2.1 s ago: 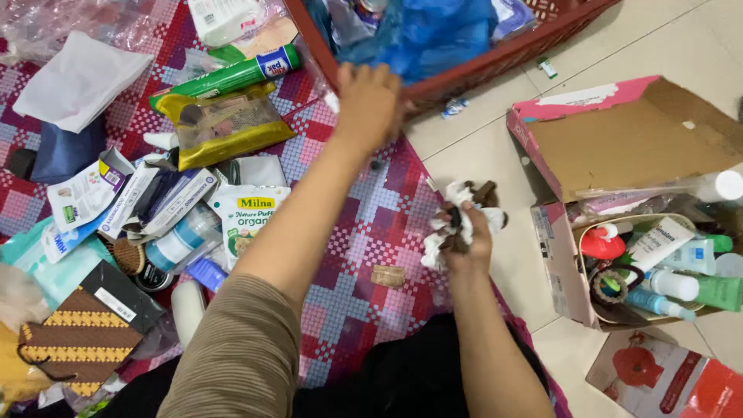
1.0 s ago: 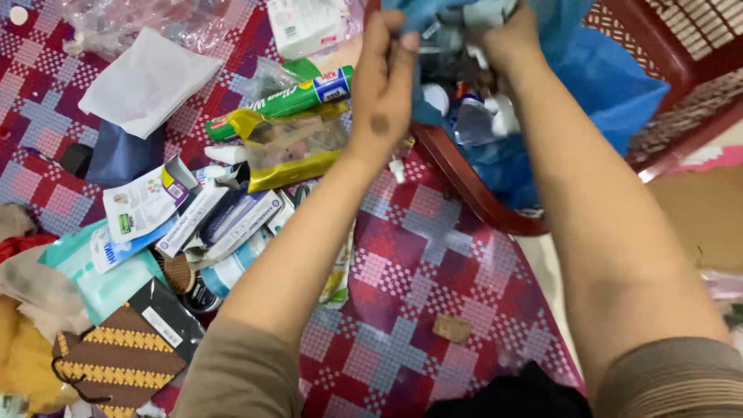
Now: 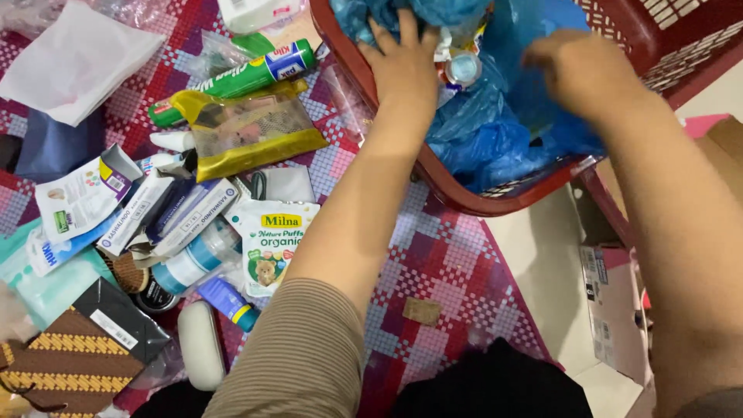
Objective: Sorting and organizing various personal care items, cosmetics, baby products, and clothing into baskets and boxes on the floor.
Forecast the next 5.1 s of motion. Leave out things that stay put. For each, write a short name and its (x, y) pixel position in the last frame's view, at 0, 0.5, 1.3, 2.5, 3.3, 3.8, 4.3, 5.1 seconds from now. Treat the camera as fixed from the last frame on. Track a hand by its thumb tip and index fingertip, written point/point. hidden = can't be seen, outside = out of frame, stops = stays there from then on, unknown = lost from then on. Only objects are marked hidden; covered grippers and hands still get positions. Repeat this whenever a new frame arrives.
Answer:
red plastic laundry basket: (534, 93) (534, 93) (534, 93) (507, 31) (507, 95) (489, 119) (514, 153) (514, 153)
light blue plastic bag: (447, 58) (428, 53) (438, 45) (396, 284) stops
teal and white cylindrical container: (194, 258) (194, 258) (194, 258) (194, 258) (194, 258) (194, 258) (215, 277) (252, 294)
left hand: (424, 65)/(427, 16) (448, 108)/(491, 48) (411, 67)/(400, 47) (291, 281)/(300, 271) (309, 293)/(315, 292) (237, 294)/(229, 285) (263, 279)/(224, 264) (228, 284)/(224, 272)
right hand: (537, 76)/(516, 70) (490, 67)/(476, 57) (453, 114)/(430, 107) (571, 77)/(560, 54) (559, 163)/(552, 142) (641, 251)/(635, 230) (532, 385)/(528, 361) (255, 310)/(285, 257)

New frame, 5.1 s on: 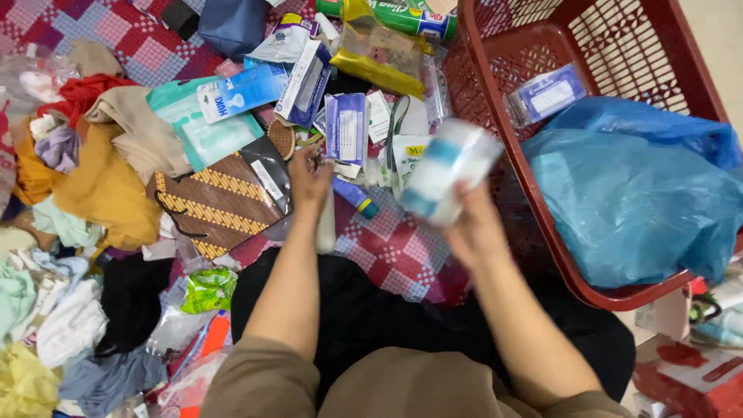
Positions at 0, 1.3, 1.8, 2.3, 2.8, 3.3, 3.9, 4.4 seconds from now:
teal and white cylindrical container: (449, 171) (589, 82) stops
purple and white opened carton: (346, 128) (388, 161) (411, 149) (624, 71) (522, 93) stops
purple and white opened carton: (304, 84) (304, 84) (362, 142) (549, 70) (564, 50) stops
small white and pink box: (377, 116) (377, 116) (377, 116) (377, 116) (374, 127) (367, 149) (432, 139) (497, 128)
left hand: (323, 164)/(314, 151) (324, 137)/(316, 116) (359, 193)/(355, 180) (349, 203)/(344, 184) (339, 202)/(336, 189) (325, 184)/(329, 177) (317, 183)/(312, 175) (315, 186)/(309, 180)
right hand: (463, 183)/(458, 154) (390, 190)/(396, 163) (422, 167)/(413, 148) (633, 98)/(599, 87) (358, 159)/(365, 123) (362, 173)/(371, 124) (535, 114)/(519, 100) (368, 218)/(373, 199)

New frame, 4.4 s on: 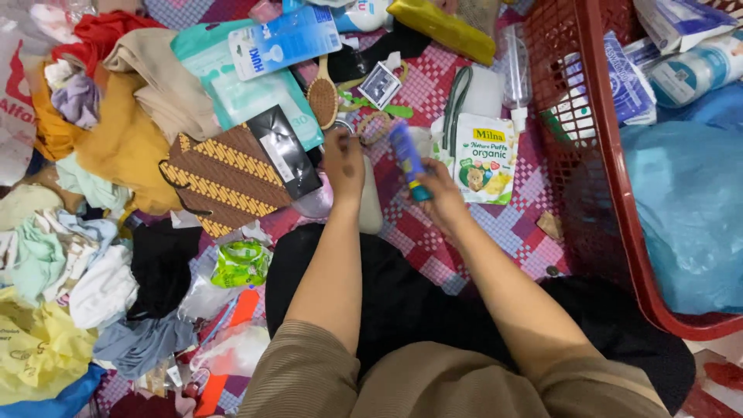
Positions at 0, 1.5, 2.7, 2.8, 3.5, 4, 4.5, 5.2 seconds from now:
red plastic laundry basket: (650, 151) (646, 61) (684, 69) (686, 68) (701, 58) (654, 77) outside (725, 134)
blue sunscreen tube: (407, 160) outside outside outside outside outside outside outside
left hand: (355, 138)/(347, 131) (647, 288)/(654, 266) (647, 281)/(648, 258) (645, 281)/(645, 258) (637, 277)/(644, 255) (600, 278)/(600, 254) (663, 289)/(692, 273) (321, 141)/(312, 130)
right hand: (413, 181)/(419, 160) outside outside outside outside outside outside (457, 222)/(453, 190)

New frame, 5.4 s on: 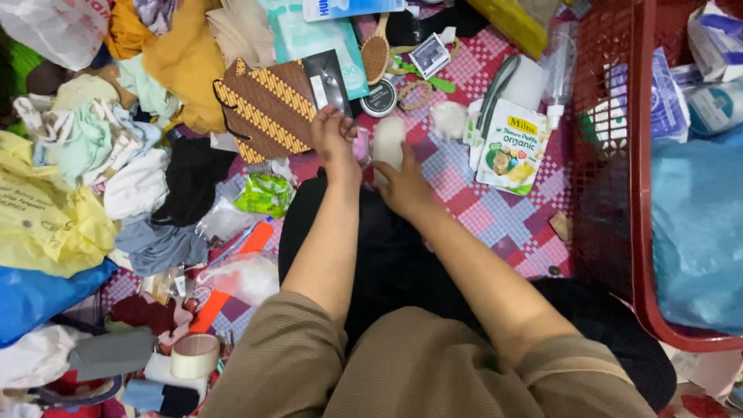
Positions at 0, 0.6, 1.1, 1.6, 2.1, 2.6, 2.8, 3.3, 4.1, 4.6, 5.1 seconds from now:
off-white oblong case: (388, 145) (410, 139) (433, 170) (565, 224) (674, 294) outside (648, 134) (730, 109) outside stops
clear spray bottle: (560, 70) (560, 70) (560, 70) (560, 70) (560, 70) (560, 70) (560, 70) (560, 70) (560, 70) (518, 26) outside
left hand: (334, 116)/(328, 108) (399, 135)/(389, 89) (409, 190)/(413, 119) (481, 270)/(484, 230) (461, 258)/(461, 245) (469, 252)/(469, 242) (467, 251)/(467, 242) (363, 103)/(359, 92) (345, 116)/(344, 108) (340, 120)/(340, 114) (350, 118)/(348, 110)
right hand: (379, 188)/(370, 158) (441, 156)/(420, 122) (435, 213)/(481, 159) (555, 275)/(588, 226) (740, 357)/(695, 291) outside (656, 191)/(709, 158) (739, 150)/outside (472, 92)/(489, 48) (494, 86)/(518, 55) (603, 68)/(617, 49)

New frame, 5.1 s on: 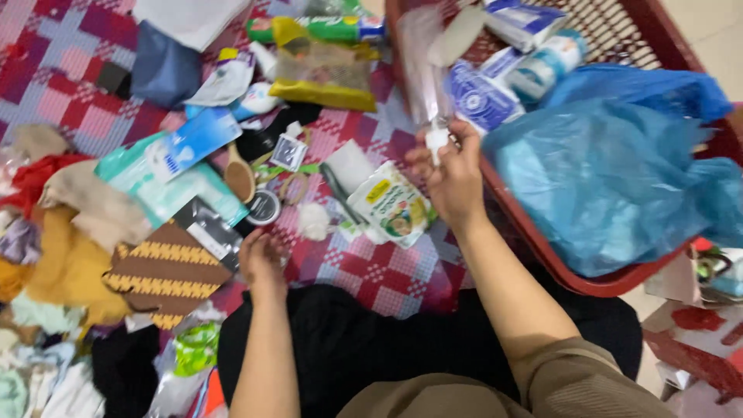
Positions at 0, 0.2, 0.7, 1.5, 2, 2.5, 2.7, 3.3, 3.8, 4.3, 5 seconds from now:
clear spray bottle: (425, 81) (484, 41) hidden hidden hidden hidden hidden (438, 48) (438, 48) hidden hidden
brown batik paper bag: (172, 265) (172, 265) (172, 265) (157, 268) (186, 333) (205, 304) (229, 241) (287, 201) (360, 151) (522, 54) (448, 75)
teal plastic pouch: (163, 183) (163, 183) (163, 183) (163, 183) (163, 183) (199, 143) (267, 136) (324, 238) (407, 171) (511, 9) (445, 42)
wooden hairbrush: (239, 178) (239, 178) (239, 178) (239, 178) (239, 178) (239, 178) (239, 178) (239, 178) (239, 178) (239, 178) (226, 204)
left hand: (263, 239)/(259, 231) (247, 246)/(242, 241) (202, 298)/(198, 282) (172, 291)/(173, 279) (160, 288)/(155, 293) (184, 277)/(186, 272) (203, 263)/(213, 240) (277, 248)/(276, 235) (265, 248)/(287, 221) (241, 245)/(245, 229) (248, 267)/(232, 265)
right hand: (439, 148)/(444, 128) (475, 93)/(495, 63) (239, 281)/(214, 258) (221, 239)/(200, 230) (196, 254)/(159, 238) (221, 174)/(218, 165) (291, 186)/(288, 157) (345, 327)/(316, 299) (432, 221)/(436, 173) (456, 84)/(481, 57) (227, 200)/(199, 190)

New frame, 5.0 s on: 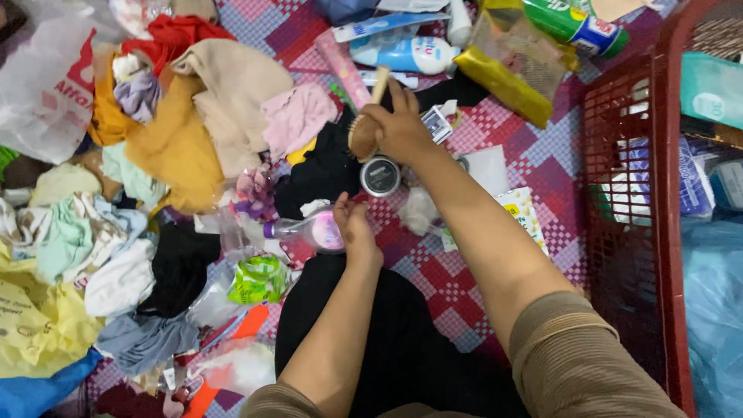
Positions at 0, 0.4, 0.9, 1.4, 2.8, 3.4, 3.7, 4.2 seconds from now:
wooden hairbrush: (365, 131) (419, 178) (353, 187) (343, 192) (345, 200) (347, 199) (355, 202) (449, 275)
long pink packet: (342, 70) (342, 70) (352, 101) (324, 131) (399, 202) stops
small blue baby brush: hidden hidden hidden (361, 102) (391, 113) (398, 169) (525, 148) (566, 292)
pale yellow headband: hidden hidden hidden (383, 141) (383, 141) (406, 134) (449, 142) outside
black sock: (450, 93) (450, 93) (450, 93) (450, 93) (477, 138) (479, 160) stops
left hand: (363, 205)/(344, 193) (377, 195)/(360, 182) (355, 182)/(348, 178) (318, 195)/(325, 183) (321, 190)/(322, 176) (323, 187)/(325, 174) (340, 186)/(341, 173) (466, 257)/(484, 270)
right hand: (379, 131)/(361, 108) (417, 147)/(409, 139) (387, 129)/(387, 102) (369, 188)/(359, 153) (410, 131)/(401, 104) (418, 172)/(409, 162) (496, 153)/(497, 137) (532, 287)/(512, 251)

